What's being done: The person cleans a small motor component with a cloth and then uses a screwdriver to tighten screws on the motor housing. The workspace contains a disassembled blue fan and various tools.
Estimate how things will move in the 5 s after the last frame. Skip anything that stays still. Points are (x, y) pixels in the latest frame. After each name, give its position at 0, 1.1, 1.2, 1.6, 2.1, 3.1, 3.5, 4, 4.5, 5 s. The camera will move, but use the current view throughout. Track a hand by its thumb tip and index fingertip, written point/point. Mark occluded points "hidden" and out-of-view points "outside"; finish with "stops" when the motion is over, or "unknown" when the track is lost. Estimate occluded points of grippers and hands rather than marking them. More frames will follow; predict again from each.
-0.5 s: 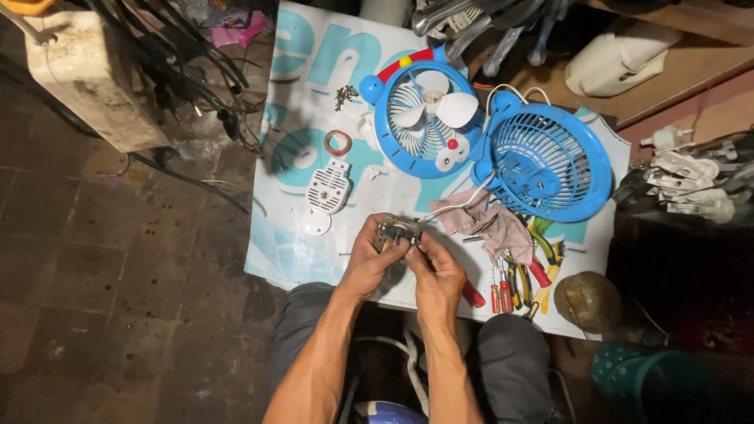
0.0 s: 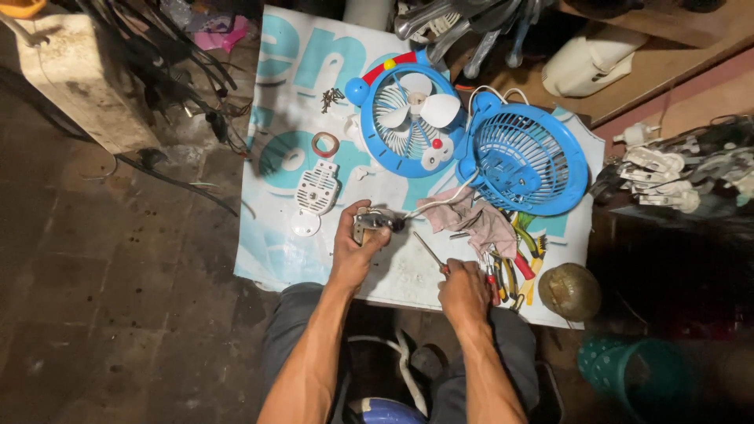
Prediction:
small metal fan motor: (375, 223) (381, 233) (382, 236) (381, 236) (382, 235) (383, 238) (386, 241) (388, 241) (394, 246) (395, 246)
long red-handled screwdriver: (445, 269) (426, 289) (429, 285) (432, 285) (433, 286) (431, 301) (434, 304) stops
left hand: (387, 230)/(366, 202) (399, 243)/(379, 221) (397, 247)/(384, 224) (401, 244)/(379, 222) (401, 243)/(379, 224) (401, 249)/(384, 227) (401, 253)/(387, 228) (402, 253)/(389, 230) (400, 261)/(397, 237) (400, 261)/(398, 236)
right hand: (441, 284)/(447, 262) (428, 307)/(426, 278) (431, 305)/(428, 276) (433, 306)/(430, 277) (433, 307)/(431, 278) (416, 307)/(437, 302) (424, 308)/(435, 310) (435, 296)/(422, 309) (426, 283)/(418, 302) (418, 286)/(424, 291)

